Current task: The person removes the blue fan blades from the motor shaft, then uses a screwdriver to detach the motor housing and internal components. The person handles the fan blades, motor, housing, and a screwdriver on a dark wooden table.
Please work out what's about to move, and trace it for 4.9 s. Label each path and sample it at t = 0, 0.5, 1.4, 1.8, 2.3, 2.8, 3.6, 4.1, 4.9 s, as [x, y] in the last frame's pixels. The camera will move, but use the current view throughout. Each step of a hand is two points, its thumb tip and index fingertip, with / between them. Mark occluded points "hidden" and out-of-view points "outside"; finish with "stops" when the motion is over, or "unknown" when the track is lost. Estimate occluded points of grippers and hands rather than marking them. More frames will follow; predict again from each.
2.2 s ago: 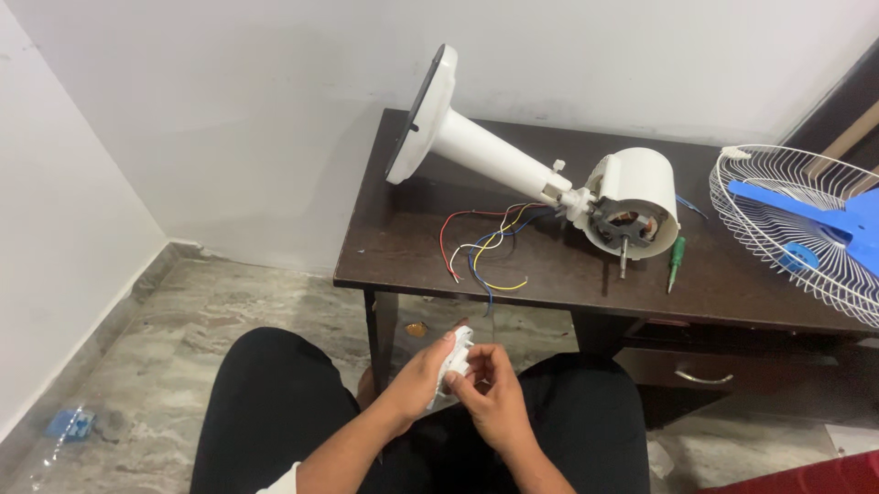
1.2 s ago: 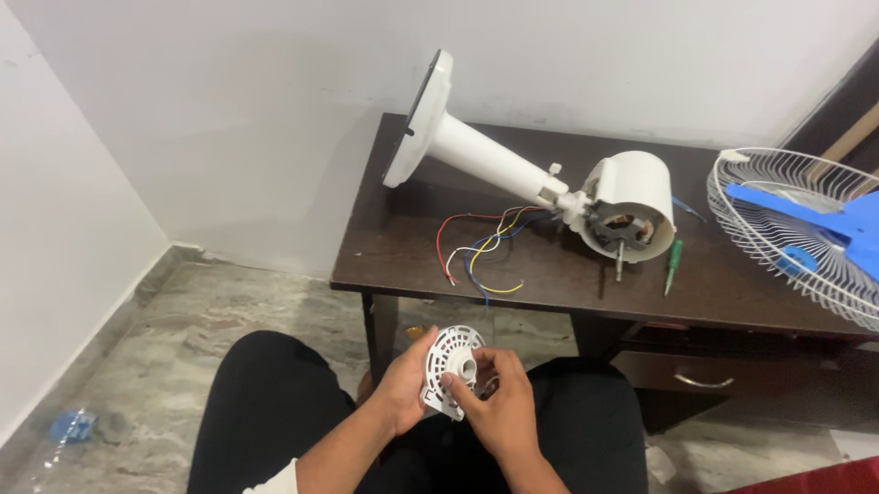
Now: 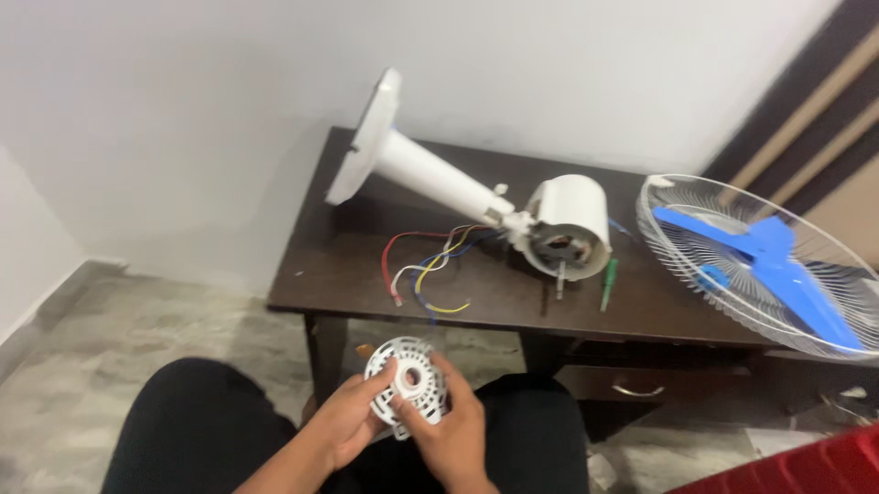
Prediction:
left hand: [387, 364]/[409, 374] [385, 358]/[409, 369] [391, 383]/[410, 364] [401, 394]/[415, 385] [394, 379]/[410, 381] [405, 377]/[414, 378] stops
right hand: [395, 404]/[431, 356] [407, 403]/[443, 351] [431, 396]/[445, 359] [423, 396]/[433, 355] [398, 401]/[433, 359] [424, 400]/[449, 360] [408, 406]/[449, 351] [403, 406]/[440, 354] [429, 386]/[440, 361]

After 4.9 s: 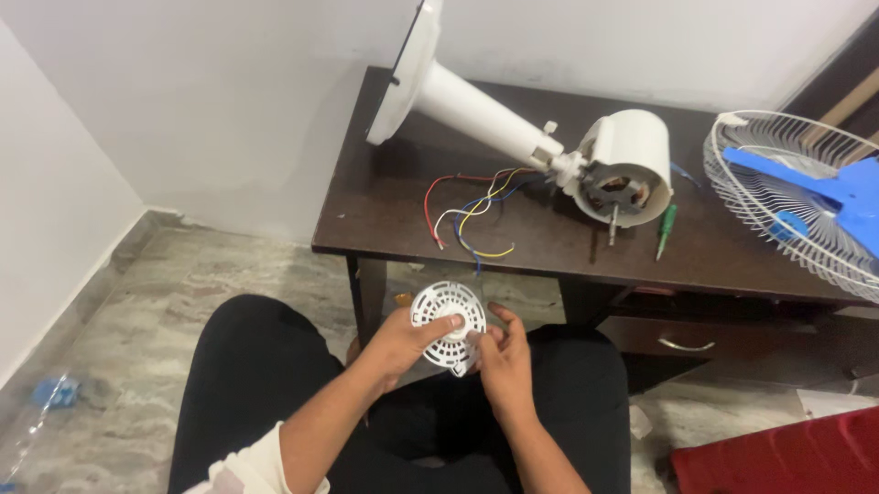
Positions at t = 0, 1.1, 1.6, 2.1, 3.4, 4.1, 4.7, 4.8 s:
white round vented motor cover: [448, 325] [456, 337] [466, 346] [455, 334] stops
white plastic lock nut: [455, 322] [462, 334] [470, 345] [463, 339] stops
left hand: [458, 323]/[464, 323] [454, 315]/[466, 331] [463, 347]/[480, 347] [448, 310]/[464, 328] [438, 304]/[459, 326] [453, 311]/[470, 340] [443, 320]/[461, 330] [443, 327]/[462, 332]
right hand: [476, 330]/[488, 308] [477, 347]/[480, 311] [474, 331]/[477, 315] [450, 354]/[486, 305] [458, 356]/[477, 312] [456, 340]/[484, 312] [484, 339]/[481, 306] [484, 331]/[478, 309]

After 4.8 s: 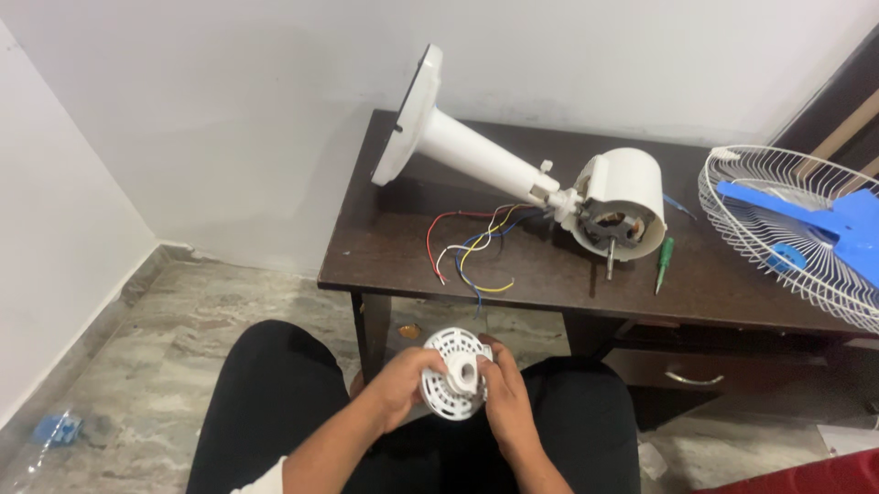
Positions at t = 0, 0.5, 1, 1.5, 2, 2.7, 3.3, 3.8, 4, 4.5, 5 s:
left hand: [443, 359]/[462, 364] [447, 353]/[462, 364] [440, 368]/[459, 364] [451, 375]/[467, 369] [454, 350]/[470, 365] [448, 380]/[468, 371] [462, 366]/[476, 371] [458, 358]/[471, 362] [451, 358]/[467, 358] [443, 376]/[464, 363] [463, 366]/[478, 367]
right hand: [483, 363]/[477, 341] [451, 388]/[479, 337] [484, 370]/[485, 333] [477, 361]/[483, 343] [449, 394]/[486, 332] [490, 372]/[480, 341] [465, 375]/[489, 331] [452, 402]/[497, 321] [467, 390]/[493, 323] [490, 370]/[491, 332] [495, 355]/[482, 352]

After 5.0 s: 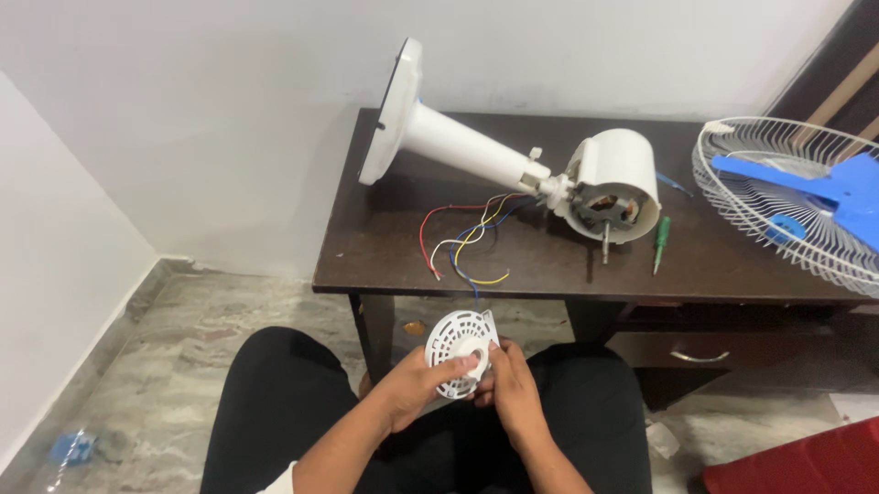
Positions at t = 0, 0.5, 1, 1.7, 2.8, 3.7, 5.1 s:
white round vented motor cover: [460, 353] [457, 354] [443, 344] [452, 351] [445, 342] [449, 350] [455, 346]
white plastic lock nut: [474, 357] [468, 360] [459, 345] [466, 359] [459, 344] [464, 354] [471, 349]
left hand: [463, 359]/[479, 360] [453, 336]/[473, 361] [439, 330]/[461, 344] [451, 358]/[468, 360] [443, 337]/[458, 341] [441, 340]/[462, 357] [448, 339]/[465, 364]
right hand: [496, 348]/[483, 344] [487, 343]/[490, 348] [453, 371]/[480, 338] [483, 344]/[472, 346] [476, 354]/[475, 332] [463, 358]/[472, 346] [482, 346]/[465, 382]

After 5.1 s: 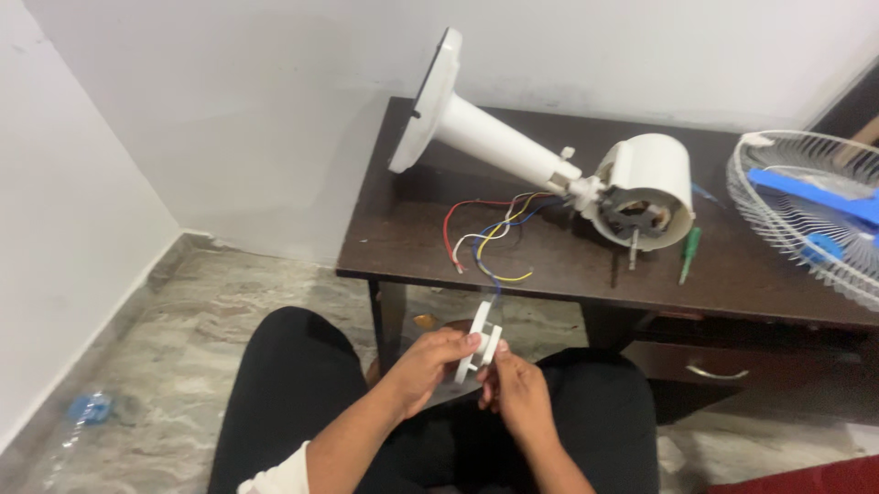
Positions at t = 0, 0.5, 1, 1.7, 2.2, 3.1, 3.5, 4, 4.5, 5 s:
white round vented motor cover: [474, 342] [459, 333] [457, 334] [460, 340] [462, 341] [470, 340] [468, 341] [461, 346] [464, 346] [475, 341]
white plastic lock nut: [489, 346] [477, 335] [474, 337] [472, 346] [474, 348] [481, 348] [479, 349] [472, 355] [475, 354] [490, 345]
left hand: [468, 335]/[484, 360] [449, 320]/[472, 328] [446, 316]/[472, 322] [457, 324]/[477, 338] [456, 323]/[476, 338] [470, 330]/[484, 353] [464, 330]/[481, 348] [459, 317]/[473, 333] [461, 317]/[482, 338] [448, 312]/[471, 344]
right hand: [501, 344]/[482, 378] [514, 366]/[510, 332] [512, 369]/[507, 336] [510, 369]/[510, 323] [510, 365]/[509, 323] [488, 350]/[479, 347] [498, 344]/[483, 350] [467, 377]/[479, 337] [488, 349]/[489, 346] [483, 354]/[494, 335]

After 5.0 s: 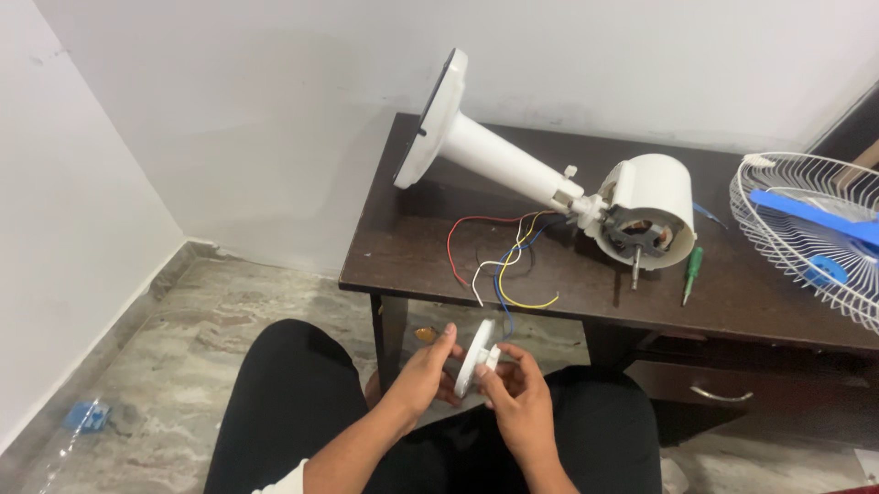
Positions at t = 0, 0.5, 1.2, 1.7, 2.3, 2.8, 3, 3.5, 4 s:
white round vented motor cover: [474, 358] [481, 378] [479, 377] [488, 380] [475, 377] [488, 372] [498, 382] [476, 378] [479, 383]
left hand: [447, 329]/[470, 361] [474, 385]/[475, 348] [467, 366]/[456, 349] [469, 360]/[458, 346] [451, 354]/[450, 347] [470, 396]/[463, 328] [493, 418]/[479, 327] [489, 374]/[436, 310] [474, 365]/[466, 357]
right hand: [482, 371]/[493, 352] [502, 359]/[483, 382] [508, 368]/[484, 362] [524, 366]/[502, 352] [505, 368]/[475, 367] [518, 365]/[491, 359] [517, 367]/[492, 360] [508, 370]/[482, 371] [509, 363]/[477, 369]

